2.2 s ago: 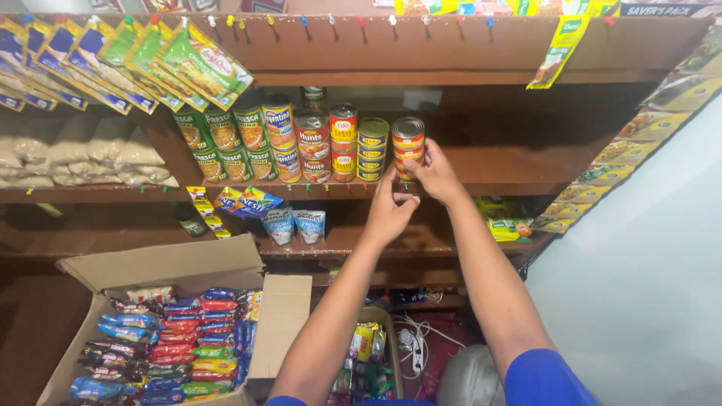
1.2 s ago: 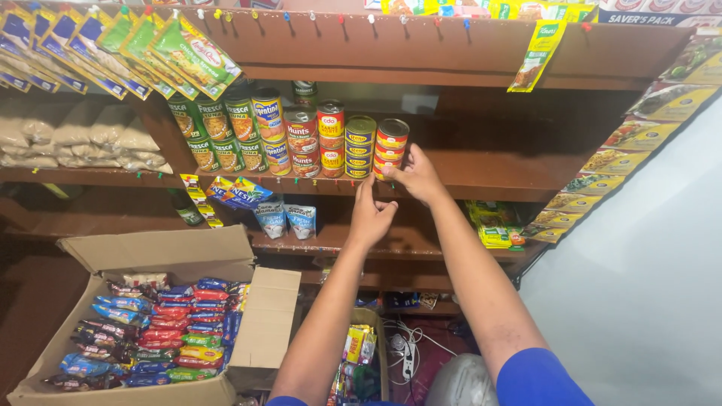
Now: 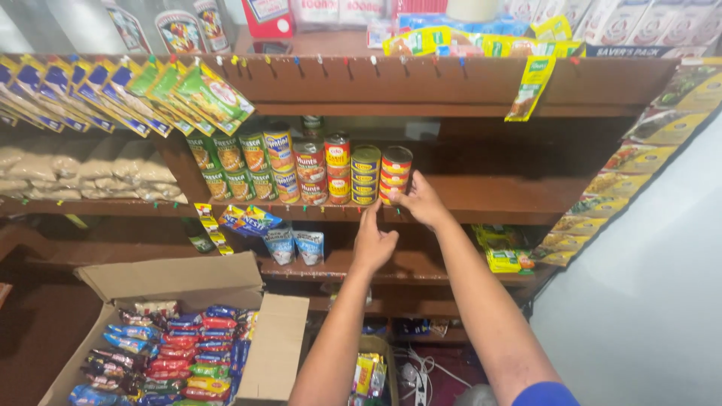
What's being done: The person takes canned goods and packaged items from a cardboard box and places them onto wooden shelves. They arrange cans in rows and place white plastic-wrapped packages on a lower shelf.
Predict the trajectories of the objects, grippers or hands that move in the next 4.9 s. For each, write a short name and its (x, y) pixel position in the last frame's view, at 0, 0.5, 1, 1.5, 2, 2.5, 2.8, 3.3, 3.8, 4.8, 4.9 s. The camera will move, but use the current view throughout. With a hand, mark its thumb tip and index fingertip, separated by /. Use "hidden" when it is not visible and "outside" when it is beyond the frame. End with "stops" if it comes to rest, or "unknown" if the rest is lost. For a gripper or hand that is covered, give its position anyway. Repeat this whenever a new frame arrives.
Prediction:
yellow and blue Argentina can: (249, 325) (249, 325) (249, 325) (249, 325) (249, 325) (254, 321) (221, 345) (177, 359) (162, 399) outside outside
left hand: (393, 234)/(376, 197) (353, 286)/(354, 276) (242, 365)/(253, 368) (211, 369)/(212, 373) (218, 360)/(220, 364) (215, 365)/(216, 370) (212, 363)/(215, 367) (175, 358)/(198, 356) (154, 392)/(179, 378) outside outside
right hand: (390, 194)/(395, 175) (411, 261)/(414, 256) (277, 322)/(274, 332) (227, 350)/(236, 340) (235, 353)/(250, 329) (239, 351)/(251, 326) (220, 350)/(228, 342) (184, 370)/(189, 361) outside/(168, 383) outside outside

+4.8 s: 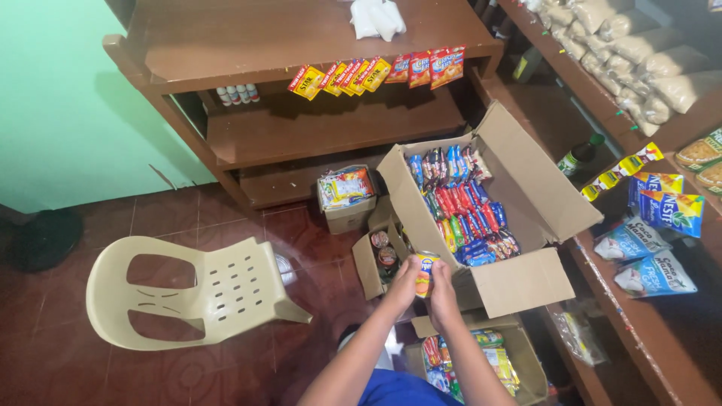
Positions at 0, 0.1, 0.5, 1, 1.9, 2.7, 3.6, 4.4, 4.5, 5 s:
yellow and blue Argentina can: (425, 274) (415, 271) (385, 269) (413, 283) outside outside outside outside outside outside
left hand: (413, 257)/(427, 259) (404, 255)/(420, 255) (374, 252)/(391, 253) (405, 264)/(421, 269) (622, 402)/(628, 396) outside outside outside outside (681, 380)/(686, 363)
right hand: (442, 261)/(428, 258) (431, 261)/(420, 259) (401, 257)/(391, 254) (430, 276)/(418, 272) outside outside outside outside outside outside

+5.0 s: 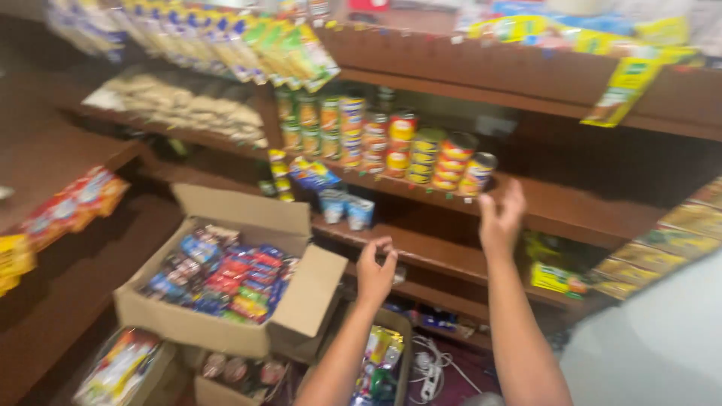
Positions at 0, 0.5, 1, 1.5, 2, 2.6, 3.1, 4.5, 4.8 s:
left hand: (393, 252)/(388, 241) (315, 318)/(315, 314) (276, 321)/(293, 310) (248, 321)/(252, 317) (196, 292)/(192, 298) (185, 269)/(190, 272) (110, 240)/(105, 235) outside outside
right hand: (485, 197)/(516, 181) (331, 316)/(321, 307) (280, 302)/(275, 293) (262, 281)/(260, 279) (210, 262)/(211, 263) (196, 257)/(199, 254) (140, 230)/(138, 231) (1, 200)/(4, 189) (7, 200)/(18, 192)

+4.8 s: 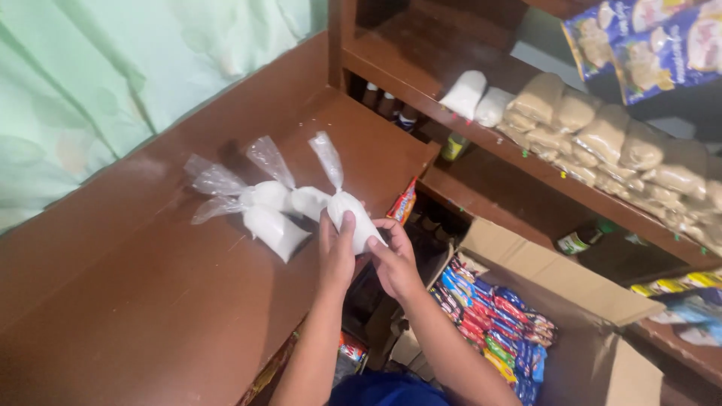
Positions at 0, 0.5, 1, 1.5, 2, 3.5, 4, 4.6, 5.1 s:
knotted plastic bag of white sugar: (354, 222) (440, 254) (512, 299) (505, 275) (467, 224) (466, 192) (461, 190) (453, 183) (454, 169)
left hand: (349, 213)/(347, 200) (446, 254)/(431, 225) (498, 293)/(485, 271) (490, 262)/(482, 246) (454, 96)/(447, 86) (472, 204)/(467, 170) (468, 193)/(454, 161) (452, 188)/(441, 176) (453, 177)/(441, 147)
right hand: (372, 239)/(372, 223) (448, 266)/(445, 253) (523, 304)/(527, 287) (517, 274)/(507, 264) (492, 223)/(470, 214) (480, 209)/(468, 193) (470, 206)/(475, 192) (454, 204)/(455, 192) (450, 193)/(454, 181)

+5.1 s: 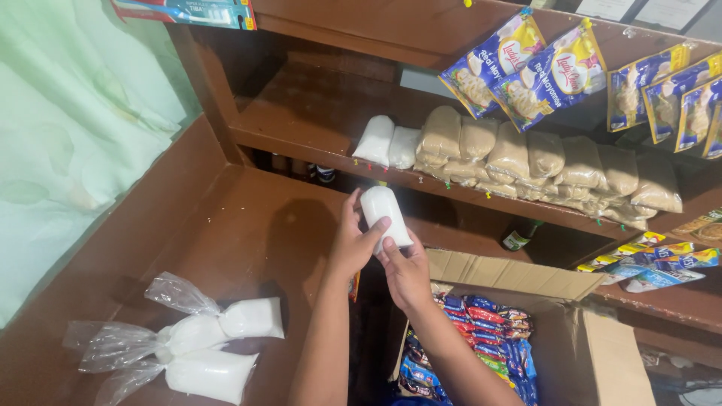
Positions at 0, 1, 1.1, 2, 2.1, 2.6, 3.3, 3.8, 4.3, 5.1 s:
knotted plastic bag of white sugar: (385, 219) (356, 137) (362, 125) (367, 124) (366, 126) (352, 123) stops
knotted plastic bag of white sugar: (253, 319) (253, 319) (253, 319) (253, 319) (253, 319) (253, 319) (251, 295) (309, 283) (388, 264) (401, 238)
left hand: (387, 220)/(363, 189) (360, 151)/(354, 138) (363, 126)/(357, 116) (356, 115)/(345, 117) (355, 112)/(344, 113) (342, 105)/(320, 107) (232, 302)/(216, 283) (279, 292)/(275, 274) (373, 258)/(372, 241) (408, 243)/(384, 213)
right hand: (390, 238)/(389, 221) (362, 118)/(361, 115) (374, 100)/(375, 105) (369, 174)/(387, 127) (372, 177)/(387, 129) (367, 181)/(387, 137) (250, 322)/(247, 274) (306, 308)/(303, 273) (381, 291)/(388, 240) (399, 264)/(405, 229)

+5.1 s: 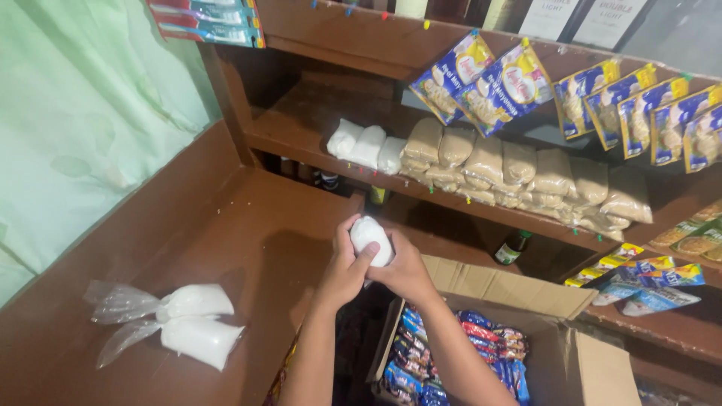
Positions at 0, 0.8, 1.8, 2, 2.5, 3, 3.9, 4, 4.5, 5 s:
knotted plastic bag of white sugar: (371, 242) (386, 223) (360, 183) (361, 161) (388, 146) stops
knotted plastic bag of white sugar: (202, 341) (202, 341) (202, 341) (202, 341) (202, 341) (202, 341) (202, 341) (202, 341) (201, 329) (216, 336)
left hand: (374, 245)/(356, 218) (384, 216)/(385, 206) (355, 194)/(354, 179) (356, 176)/(354, 159) (386, 148)/(387, 143) (378, 149)/(379, 148) (347, 188)/(344, 183) (322, 204)/(321, 200) (172, 302)/(160, 302) (195, 312)/(190, 321)
right hand: (365, 265)/(376, 234) (374, 243)/(393, 215) (370, 190)/(369, 175) (372, 180)/(373, 167) (373, 199)/(375, 185) (352, 197)/(357, 182) (347, 217)/(349, 195) (330, 226)/(328, 208) (208, 324)/(220, 291) (230, 358)/(224, 299)

